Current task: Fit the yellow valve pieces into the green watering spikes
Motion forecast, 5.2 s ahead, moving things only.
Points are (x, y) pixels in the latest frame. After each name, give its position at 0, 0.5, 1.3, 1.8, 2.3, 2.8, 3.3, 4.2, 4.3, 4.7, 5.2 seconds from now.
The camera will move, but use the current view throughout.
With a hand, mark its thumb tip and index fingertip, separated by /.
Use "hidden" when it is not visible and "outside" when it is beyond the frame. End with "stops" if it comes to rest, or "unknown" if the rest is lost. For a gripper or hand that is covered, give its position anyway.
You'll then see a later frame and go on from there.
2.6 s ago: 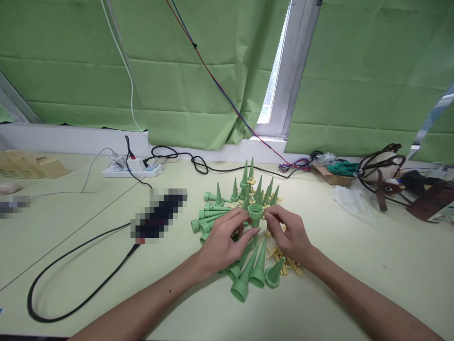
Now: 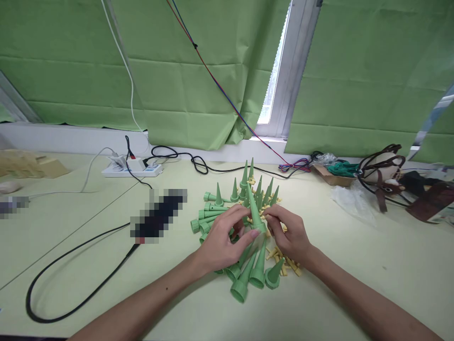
green watering spike: (255, 215) (255, 215) (258, 217) (258, 225) (256, 227) (256, 223) (258, 224) (257, 222) (256, 220) (254, 219) (255, 216)
left hand: (258, 231)/(258, 220) (256, 230)/(260, 215) (251, 226)/(259, 213) (253, 220)/(249, 242) (257, 224)/(245, 238) (262, 233)/(244, 237) (256, 230)/(257, 233) (249, 223)/(251, 229) (250, 221)/(251, 231) (246, 213)/(240, 234) (255, 220)/(256, 223)

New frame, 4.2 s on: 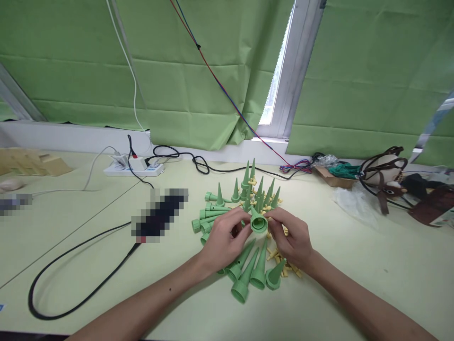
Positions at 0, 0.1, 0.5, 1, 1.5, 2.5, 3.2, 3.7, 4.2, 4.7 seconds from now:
left hand: (250, 223)/(252, 230) (251, 221)/(252, 231) (248, 213)/(242, 235) (257, 221)/(258, 223) (258, 229)/(259, 218) (254, 227)/(263, 215) (249, 215)/(248, 227) (257, 220)/(245, 238) (262, 229)/(251, 232) (257, 230)/(258, 223)

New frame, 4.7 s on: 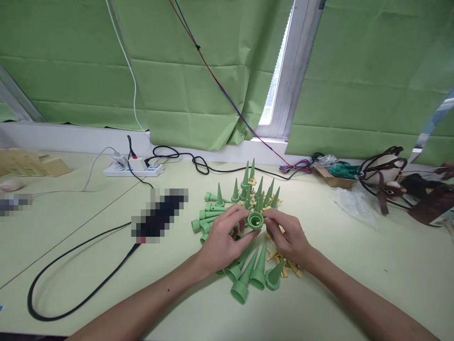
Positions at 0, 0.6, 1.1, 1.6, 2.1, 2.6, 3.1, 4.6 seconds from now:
green watering spike: (255, 222) (256, 231) (255, 224) (255, 220) (255, 215) (256, 218) (254, 223) (260, 228)
left hand: (256, 231)/(257, 224) (243, 227)/(258, 227) (245, 227)/(251, 217) (255, 220)/(245, 238) (260, 229)/(256, 231) (259, 232)/(261, 220) (252, 229)/(262, 222) (263, 233)/(253, 235)

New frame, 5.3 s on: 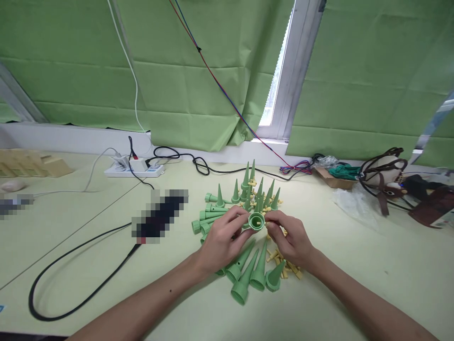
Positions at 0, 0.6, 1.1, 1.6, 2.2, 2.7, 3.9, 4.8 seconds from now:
left hand: (253, 228)/(255, 228) (243, 225)/(256, 222) (237, 223)/(250, 225) (242, 222)/(246, 229) (247, 224)/(251, 224) (249, 228)/(255, 219) (252, 232)/(264, 219) (265, 245)/(261, 226)

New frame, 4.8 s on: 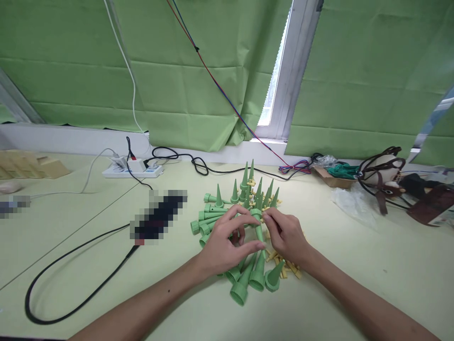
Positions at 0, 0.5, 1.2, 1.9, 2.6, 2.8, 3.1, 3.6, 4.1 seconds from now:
green watering spike: (259, 229) (259, 226) (259, 224) (260, 229) (254, 229) (254, 225) (254, 222) (253, 220) (253, 218)
left hand: (264, 245)/(259, 227) (270, 252)/(254, 234) (262, 243)/(251, 234) (247, 229)/(263, 224) (240, 220)/(250, 210) (241, 215)/(243, 213) (250, 223)/(242, 239) (256, 230)/(249, 239) (256, 234)/(250, 235)

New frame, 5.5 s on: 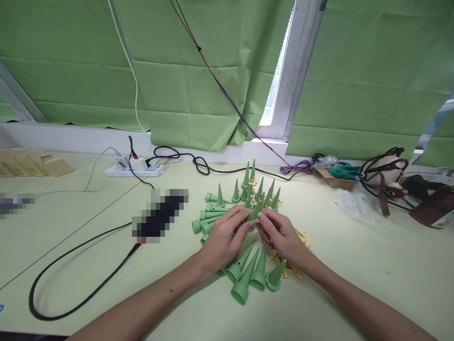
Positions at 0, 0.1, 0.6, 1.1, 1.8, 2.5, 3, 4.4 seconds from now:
green watering spike: (254, 215) (254, 217) (253, 219) (252, 220) (251, 220) (249, 221) stops
yellow valve piece: (258, 221) (258, 223) (259, 224) (258, 224) (257, 226) (254, 231) stops
left hand: (250, 221)/(256, 221) (252, 222)/(254, 228) (255, 223)/(248, 234) (256, 219)/(254, 232) (255, 213)/(255, 218) (258, 220)/(258, 228) (259, 219)/(255, 230) (253, 211)/(262, 224)
right hand: (261, 215)/(267, 231) (261, 215)/(268, 232) (259, 220)/(266, 235) (261, 223)/(270, 236) (256, 231)/(266, 242) (251, 237)/(265, 250) (250, 237)/(265, 249) (249, 238)/(263, 247)

